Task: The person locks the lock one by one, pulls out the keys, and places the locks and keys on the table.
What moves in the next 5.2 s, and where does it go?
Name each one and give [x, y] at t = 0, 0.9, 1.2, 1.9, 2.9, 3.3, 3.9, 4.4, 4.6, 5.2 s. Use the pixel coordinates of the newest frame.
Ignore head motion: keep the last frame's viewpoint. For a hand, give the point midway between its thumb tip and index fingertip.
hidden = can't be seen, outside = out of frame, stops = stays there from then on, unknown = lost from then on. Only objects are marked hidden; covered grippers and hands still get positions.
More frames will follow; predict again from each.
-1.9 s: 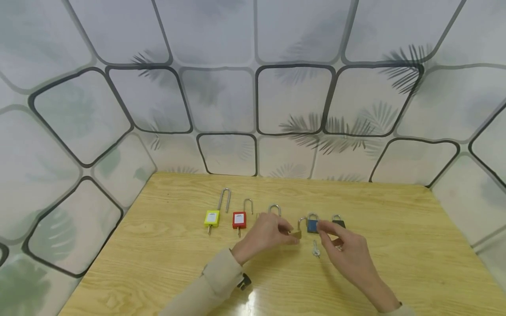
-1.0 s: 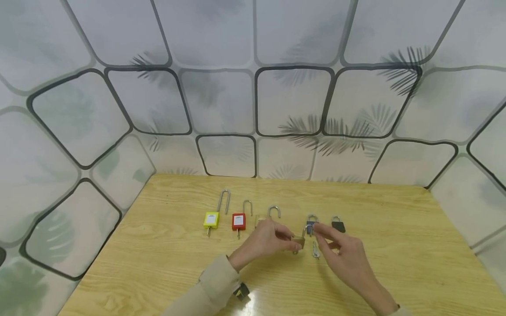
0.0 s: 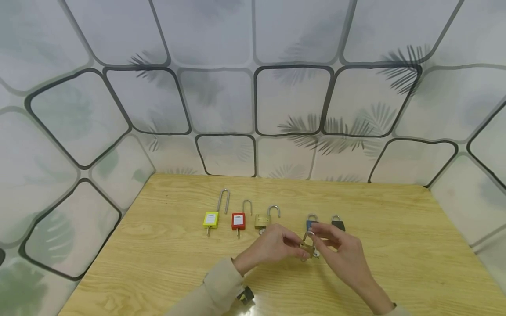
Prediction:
small brass padlock: [308, 248] [306, 243] [306, 243] [305, 246] [305, 247] [306, 249] [305, 248] [303, 247] [301, 245] [294, 235]
small silver key: [304, 259] [303, 255] [303, 255] [305, 257] [303, 260] [304, 262] [303, 260] [301, 259] [300, 256] [297, 246]
left hand: [306, 252] [305, 247] [304, 245] [304, 247] [304, 249] [305, 251] [303, 249] [301, 248] [299, 245] [294, 236]
right hand: [311, 233] [309, 235] [308, 238] [307, 239] [305, 242] [305, 246] [304, 245] [302, 242] [301, 240] [301, 251]

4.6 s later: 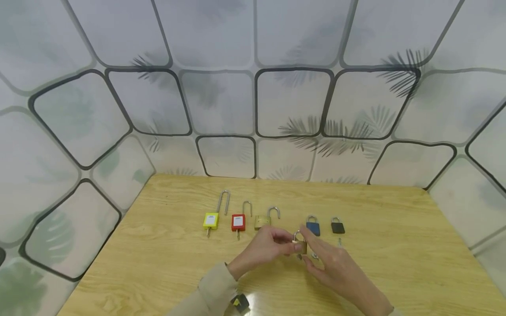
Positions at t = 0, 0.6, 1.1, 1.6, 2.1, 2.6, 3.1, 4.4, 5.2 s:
small brass padlock: [300, 246] [294, 236] [296, 237] [295, 239] [296, 240] [297, 239] [297, 237] [297, 233] [294, 230]
small silver key: [300, 257] [296, 247] [298, 248] [298, 251] [299, 252] [300, 252] [300, 250] [299, 245] [294, 242]
left hand: [299, 246] [294, 237] [296, 238] [295, 239] [296, 239] [296, 238] [296, 237] [296, 231] [295, 229]
right hand: [301, 241] [300, 252] [295, 250] [294, 255] [295, 256] [296, 256] [296, 255] [298, 251] [294, 248]

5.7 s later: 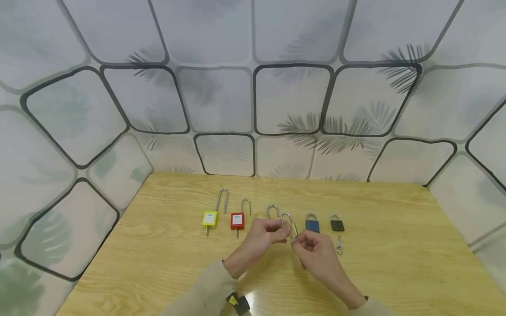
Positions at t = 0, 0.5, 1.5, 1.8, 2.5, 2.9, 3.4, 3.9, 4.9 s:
small brass padlock: [290, 228] [281, 223] [265, 212] [266, 211] [275, 218] [289, 220] [291, 222] [293, 227] [292, 226]
right hand: [292, 246] [293, 252] [299, 253] [298, 252] [313, 244] [332, 239] [338, 239] [340, 240] [341, 242]

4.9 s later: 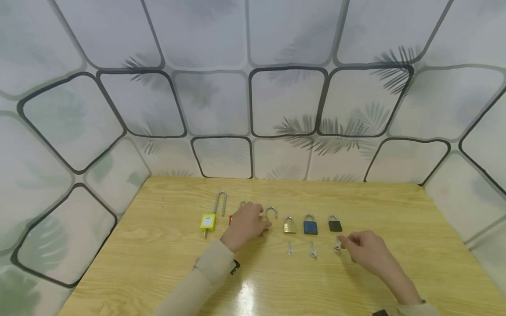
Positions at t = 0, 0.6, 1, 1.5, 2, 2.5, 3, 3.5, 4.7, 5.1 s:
large brass padlock: [264, 221] [264, 223] [264, 223] [264, 224] [273, 227] [279, 233] [284, 238] [290, 242] [292, 247] [293, 247]
round-headed silver key with ring: hidden [264, 234] [263, 236] [263, 238] [271, 240] [278, 247] [282, 251] [287, 254] [289, 259] [290, 259]
left hand: [269, 221] [263, 230] [263, 228] [267, 229] [273, 228] [279, 232] [282, 237] [288, 243] [291, 245] [291, 245]
right hand: [339, 242] [338, 246] [338, 246] [337, 246] [330, 245] [315, 232] [308, 226] [305, 222] [292, 224] [290, 224]

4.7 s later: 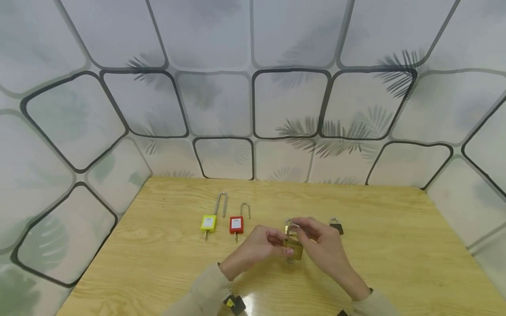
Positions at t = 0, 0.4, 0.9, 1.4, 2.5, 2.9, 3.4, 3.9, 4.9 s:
large brass padlock: [293, 249] [294, 250] [291, 246] [293, 247] [292, 249] [292, 248] [290, 246] [286, 235] [281, 224]
round-headed silver key with ring: [290, 262] [291, 262] [288, 260] [290, 261] [289, 264] [288, 263] [287, 261] [289, 252] [285, 240]
left hand: [292, 247] [293, 248] [291, 245] [292, 244] [292, 246] [292, 246] [290, 244] [285, 236] [280, 225]
right hand: [294, 227] [292, 226] [293, 237] [293, 238] [292, 241] [291, 242] [291, 241] [297, 235] [284, 242]

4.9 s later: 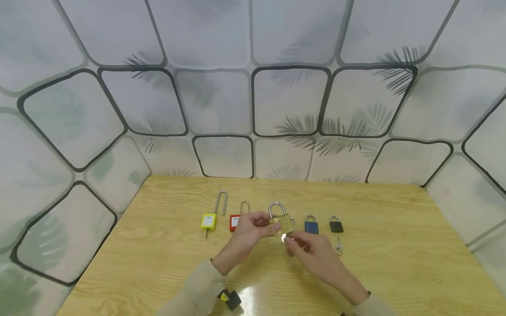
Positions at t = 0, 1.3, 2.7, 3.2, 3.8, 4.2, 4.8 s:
large brass padlock: [281, 222] [270, 212] [245, 217] [251, 220] [268, 222] stops
round-headed silver key with ring: [285, 238] [288, 242] [268, 249] stops
left hand: [280, 223] [267, 212] [241, 216] [250, 218] [267, 220] [266, 223] [266, 227]
right hand: [284, 240] [287, 248] [273, 249] [294, 235] [326, 237] [331, 239] [332, 242]

